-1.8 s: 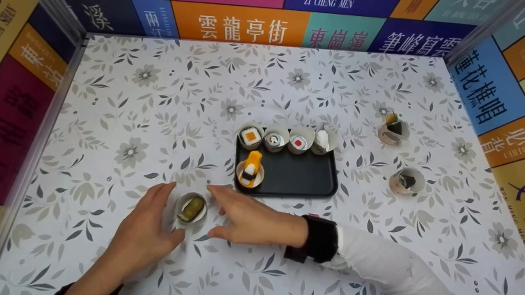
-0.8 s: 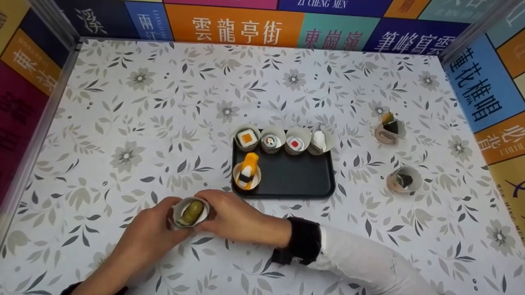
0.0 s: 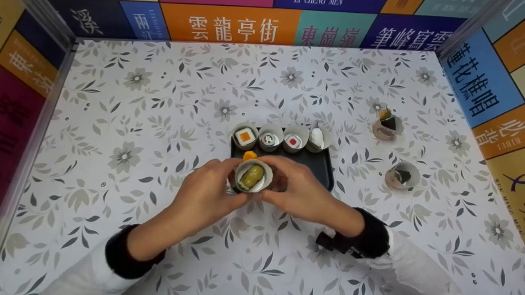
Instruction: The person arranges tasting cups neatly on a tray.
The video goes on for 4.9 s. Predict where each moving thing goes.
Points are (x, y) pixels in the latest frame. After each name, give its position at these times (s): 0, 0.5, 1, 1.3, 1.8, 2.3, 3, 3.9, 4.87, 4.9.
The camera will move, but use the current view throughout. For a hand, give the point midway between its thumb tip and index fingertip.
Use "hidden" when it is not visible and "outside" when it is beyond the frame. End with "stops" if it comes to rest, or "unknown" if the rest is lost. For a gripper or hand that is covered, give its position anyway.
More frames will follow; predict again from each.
paper cup with olive-green sushi: (253, 176) (280, 160) (280, 163) (278, 169) (276, 172) (275, 173) hidden (279, 172) stops
left hand: (253, 177) (277, 163) (275, 164) (273, 169) (274, 171) (278, 170) (336, 167) (390, 178) (402, 179) (402, 179)
right hand: (259, 175) (288, 159) (286, 164) (283, 168) (281, 171) (290, 169) (365, 167) (414, 174) (410, 173) (410, 173)

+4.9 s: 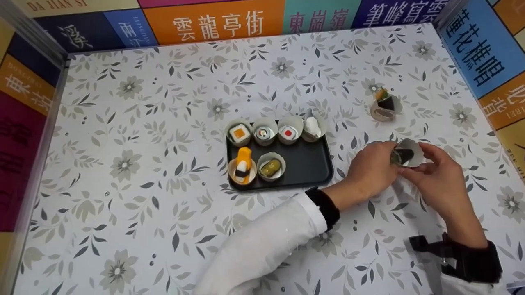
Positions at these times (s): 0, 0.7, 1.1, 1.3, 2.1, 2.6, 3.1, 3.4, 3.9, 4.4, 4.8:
paper cup with dark seaweed sushi: (405, 155) (365, 157) (327, 159) (314, 159) (301, 164) stops
left hand: (403, 160) (361, 160) (324, 160) (312, 160) (296, 162) (294, 162) (309, 156) (349, 143) (379, 116) (381, 112) (383, 111)
right hand: (411, 153) (371, 154) (334, 156) (322, 156) (311, 161) (311, 162) (332, 155) (365, 140) (401, 112) (395, 104) (388, 107)

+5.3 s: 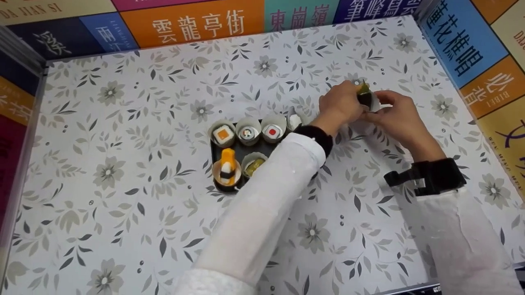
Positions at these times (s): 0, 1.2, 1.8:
paper cup with yellow-topped hand roll: (366, 99) (319, 143) (311, 152)
left hand: (364, 102) (318, 145) (308, 150)
right hand: (368, 103) (326, 146) (316, 151)

